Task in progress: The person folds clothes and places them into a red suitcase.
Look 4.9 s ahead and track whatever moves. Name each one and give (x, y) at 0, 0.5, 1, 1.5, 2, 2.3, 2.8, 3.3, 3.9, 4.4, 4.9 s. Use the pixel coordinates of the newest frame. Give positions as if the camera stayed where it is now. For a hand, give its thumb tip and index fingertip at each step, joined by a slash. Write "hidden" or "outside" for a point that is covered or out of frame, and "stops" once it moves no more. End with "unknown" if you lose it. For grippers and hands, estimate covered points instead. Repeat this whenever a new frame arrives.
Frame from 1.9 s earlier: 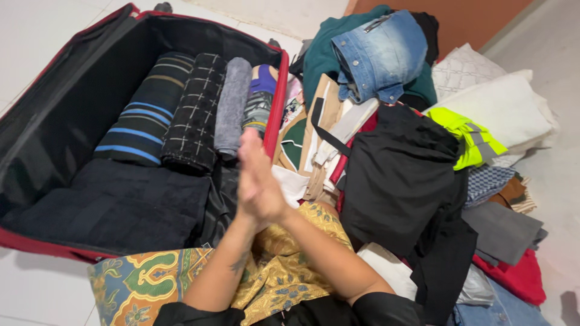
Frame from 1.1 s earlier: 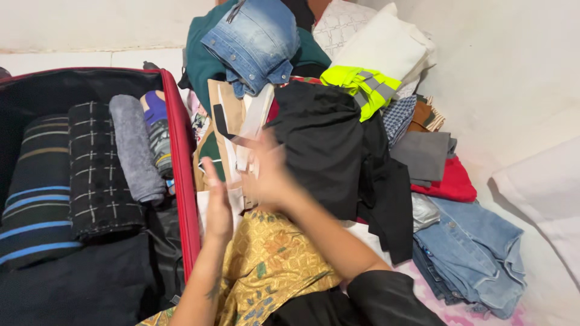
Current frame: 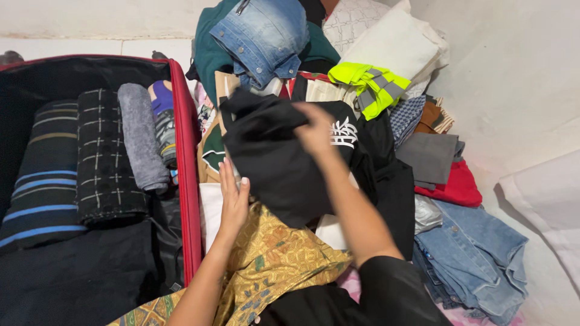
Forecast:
plain black garment: (276, 158) (416, 180) (425, 170) stops
neon yellow safety vest: (372, 86) (372, 86) (372, 86) (370, 73) (378, 90) (383, 92) (380, 98) stops
plain white towel: (394, 43) (394, 43) (394, 43) (394, 43) (394, 43) (394, 43) (394, 43) (408, 53) (411, 43) (336, 112) (319, 109)
white towel with tan stripes: hidden hidden hidden hidden hidden hidden hidden hidden (454, 60) (346, 171) (315, 172)
left hand: (246, 180)/(227, 161) (251, 181)/(232, 161) (324, 159)/(321, 130) (335, 150)/(337, 130) (336, 147)/(334, 123) (346, 123)/(340, 93) (342, 105)/(338, 77) (341, 107)/(337, 79) (311, 146)/(309, 123) (267, 125)/(260, 107) (279, 144)/(251, 128)
right hand: (302, 127)/(299, 106) (444, 154)/(467, 139) (322, 165)/(327, 135) (366, 80)/(378, 62) (338, 86)/(347, 92) (343, 93)/(351, 99) (340, 69)/(332, 61) (357, 79)/(360, 72) (409, 51)/(437, 18) (277, 171)/(273, 149) (363, 156)/(364, 132)

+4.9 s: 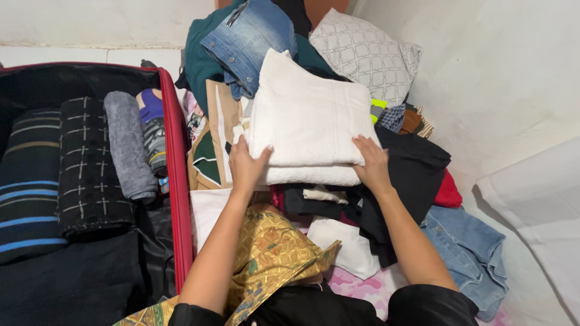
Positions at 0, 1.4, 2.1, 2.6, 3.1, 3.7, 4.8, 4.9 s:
plain white towel: (310, 118) (300, 150) (317, 163) (306, 171) (311, 174) (310, 173) (49, 113) outside
white towel with tan stripes: (310, 175) (261, 216) stops
left hand: (272, 152)/(244, 138) (251, 191)/(234, 190) (320, 233)/(322, 227) (263, 127)/(240, 125) (272, 123)/(270, 115) (276, 120)/(277, 113) outside outside
right hand: (352, 162)/(353, 140) (280, 144)/(284, 124) (282, 133)/(298, 99) (287, 155)/(281, 141) (282, 146)/(274, 110) (301, 143)/(295, 130) (197, 13)/(188, 3) (168, 27)/(156, 17)

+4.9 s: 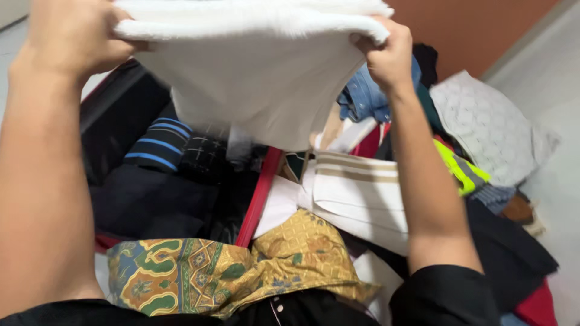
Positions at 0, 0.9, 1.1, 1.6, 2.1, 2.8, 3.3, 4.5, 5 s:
plain white towel: (258, 68) (237, 96) (249, 95) (263, 120) (276, 118) (378, 186) (377, 174) (379, 168) (394, 196)
left hand: (157, 43)/(148, 26) (134, 69)/(97, 45) (136, 70)/(106, 47) (269, 81)/(256, 55) (277, 40)/(264, 26) (308, 211)/(318, 206) (314, 183)/(315, 173) (347, 198)/(356, 178) (340, 227)/(350, 209)
right hand: (364, 33)/(360, 24) (349, 32)/(348, 28) (359, 22)/(362, 16) (291, 45)/(287, 33) (356, 120)/(362, 101) (427, 249)/(425, 232) (435, 209)/(436, 196) (402, 197)/(399, 183) (417, 244)/(412, 223)

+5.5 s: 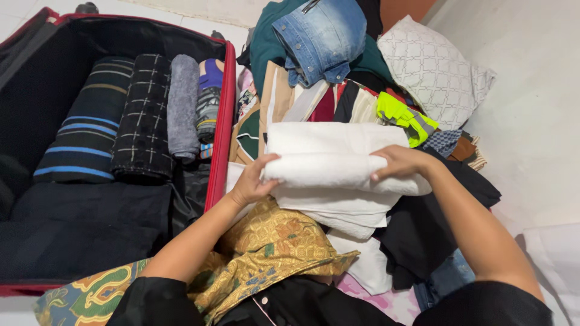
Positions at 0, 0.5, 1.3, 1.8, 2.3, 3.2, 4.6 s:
plain white towel: (340, 160) (337, 154) (328, 186) (333, 162) (320, 140) (180, 107) (280, 189)
left hand: (280, 181)/(277, 158) (275, 142)/(271, 135) (274, 175)/(272, 170) (324, 191)/(315, 176) (298, 143)/(307, 113) (188, 138)/(153, 84) (242, 224)/(242, 195)
right hand: (373, 180)/(368, 167) (353, 163)/(354, 146) (364, 216)/(352, 184) (368, 189)/(349, 154) (347, 191)/(326, 151) (234, 126)/(241, 104) (324, 153)/(318, 149)

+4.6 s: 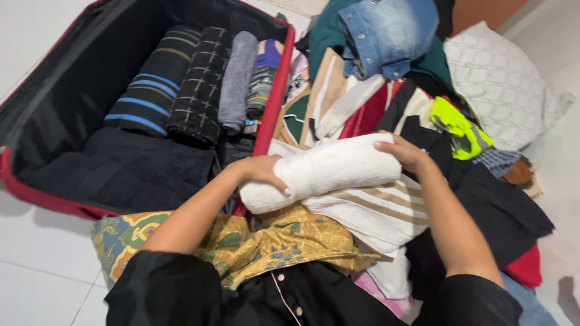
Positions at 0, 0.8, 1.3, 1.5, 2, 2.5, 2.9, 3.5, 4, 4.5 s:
plain white towel: (324, 170) (219, 140) (236, 174) (238, 177) (239, 174) (243, 171) (234, 179) (222, 173) (210, 168) (220, 170)
left hand: (284, 194)/(287, 169) (198, 184)/(181, 156) (231, 194)/(224, 184) (234, 195)/(230, 191) (228, 180)/(217, 164) (245, 199)/(229, 172) (225, 195)/(211, 169) (213, 202)/(225, 188) (230, 188)/(230, 184) (269, 123)/(264, 90)
right hand: (375, 145)/(369, 140) (273, 115)/(251, 87) (240, 133)/(235, 130) (238, 139)/(236, 137) (241, 138)/(239, 134) (242, 140)/(248, 133) (227, 142)/(247, 128) (232, 131)/(238, 124) (208, 124)/(224, 103) (301, 145)/(305, 115)

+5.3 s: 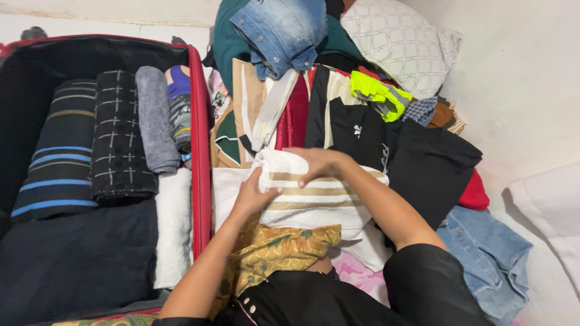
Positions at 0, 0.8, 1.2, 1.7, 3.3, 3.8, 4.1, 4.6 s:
white towel with tan stripes: (317, 192) (310, 139) (311, 148) (320, 179) (370, 15) (310, 117) (308, 115) (320, 146)
left hand: (281, 191)/(271, 168) (267, 168)/(257, 155) (268, 192)/(254, 167) (258, 201)/(263, 199) (298, 38)/(291, 8) (288, 202)/(281, 196) (286, 186)/(278, 181) (268, 171)/(271, 156)
right hand: (302, 187)/(286, 150) (304, 191)/(291, 174) (344, 108)/(351, 87) (370, 183)/(357, 159) (428, 68)/(435, 46) (359, 190)/(362, 172) (360, 166)/(343, 157) (395, 123)/(376, 119)

